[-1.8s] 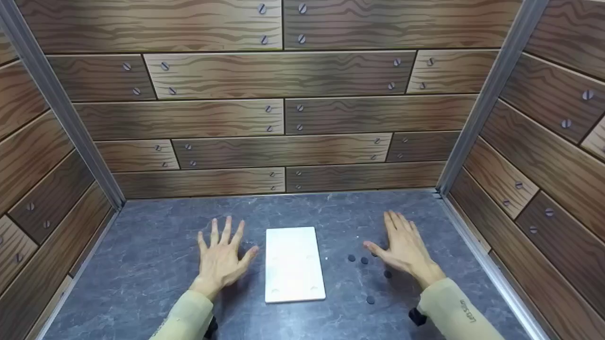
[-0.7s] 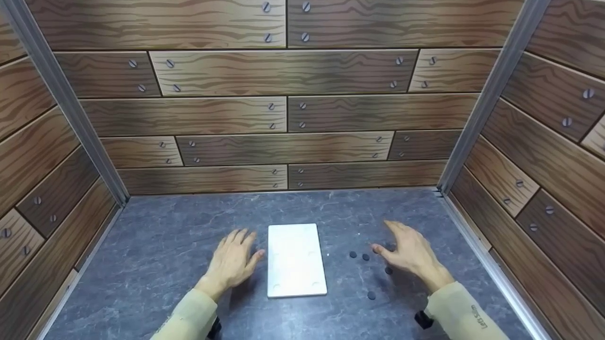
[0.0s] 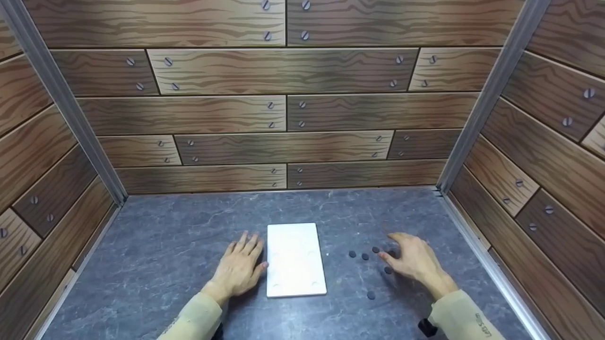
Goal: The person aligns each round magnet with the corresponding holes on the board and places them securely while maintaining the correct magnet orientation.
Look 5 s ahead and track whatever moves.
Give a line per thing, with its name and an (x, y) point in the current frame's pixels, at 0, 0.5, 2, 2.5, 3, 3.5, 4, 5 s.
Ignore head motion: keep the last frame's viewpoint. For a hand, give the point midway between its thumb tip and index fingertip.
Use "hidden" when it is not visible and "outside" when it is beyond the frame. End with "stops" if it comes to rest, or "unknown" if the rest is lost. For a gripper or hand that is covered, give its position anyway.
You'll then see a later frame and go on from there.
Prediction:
dark round magnet: (389, 270) (389, 270) (389, 270) (389, 270) (386, 271) (380, 270) (372, 267) (359, 264)
right hand: (390, 246) (394, 253) (394, 272) (392, 274) (391, 273) (386, 271) (378, 268) (365, 266)

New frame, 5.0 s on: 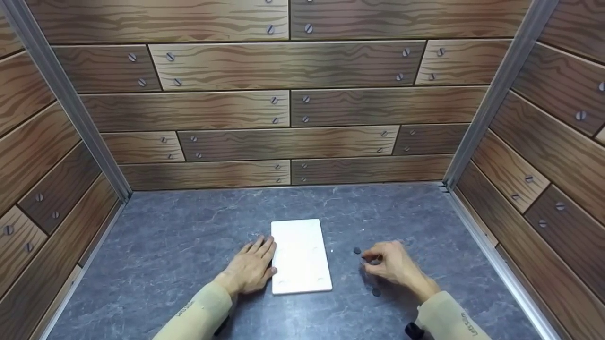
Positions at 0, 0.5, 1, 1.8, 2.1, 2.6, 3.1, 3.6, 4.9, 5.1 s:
dark round magnet: (364, 261) (352, 267) (337, 268) (311, 272) (302, 277) (291, 282) (283, 284) stops
right hand: (370, 262) (358, 268) (345, 268) (320, 273) (310, 278) (300, 283) (294, 284) (292, 284) (299, 274) (304, 269)

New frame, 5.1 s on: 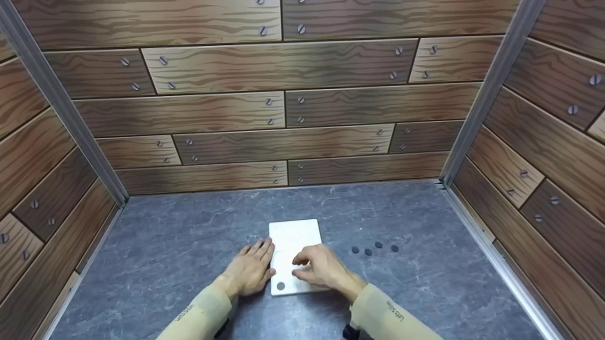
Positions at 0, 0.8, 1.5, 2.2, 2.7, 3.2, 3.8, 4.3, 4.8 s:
right hand: (302, 269) (329, 255) (355, 252) (373, 260) (380, 276) (380, 289) (378, 292) (379, 291) (375, 286)

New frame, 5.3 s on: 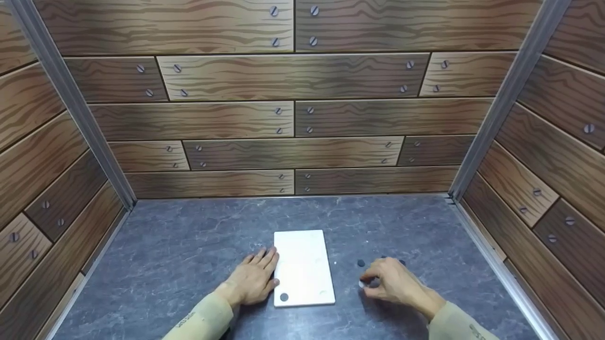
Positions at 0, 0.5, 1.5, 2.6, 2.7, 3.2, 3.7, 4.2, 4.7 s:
dark round magnet: (362, 284) (349, 272) (333, 284) (323, 294) stops
right hand: (369, 286) (357, 273) (340, 284) (330, 295) (331, 295) (331, 297) (333, 296) (339, 292) (347, 283)

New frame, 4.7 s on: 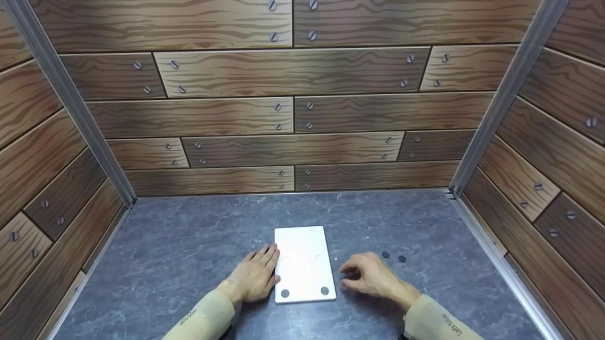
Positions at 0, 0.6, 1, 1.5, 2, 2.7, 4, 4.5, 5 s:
dark round magnet: (361, 259) (361, 259) (361, 259) (361, 259) (361, 259) (360, 258) (356, 257) (349, 256) (341, 257)
right hand: (348, 279) (360, 269) (366, 267) (370, 263) (369, 262) (368, 260) (364, 258) (357, 257) (349, 257)

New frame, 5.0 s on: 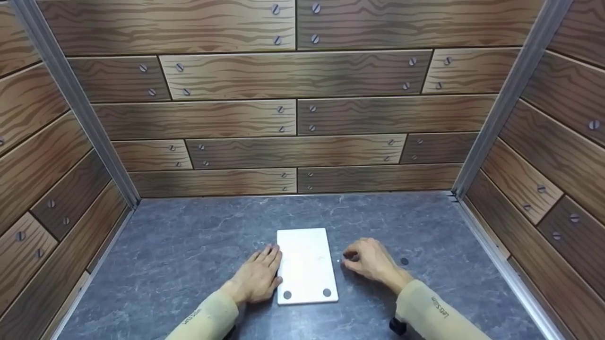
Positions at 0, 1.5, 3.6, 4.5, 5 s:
dark round magnet: (343, 259) (323, 259) stops
right hand: (352, 259) (331, 260) (349, 252) (365, 250) (374, 253)

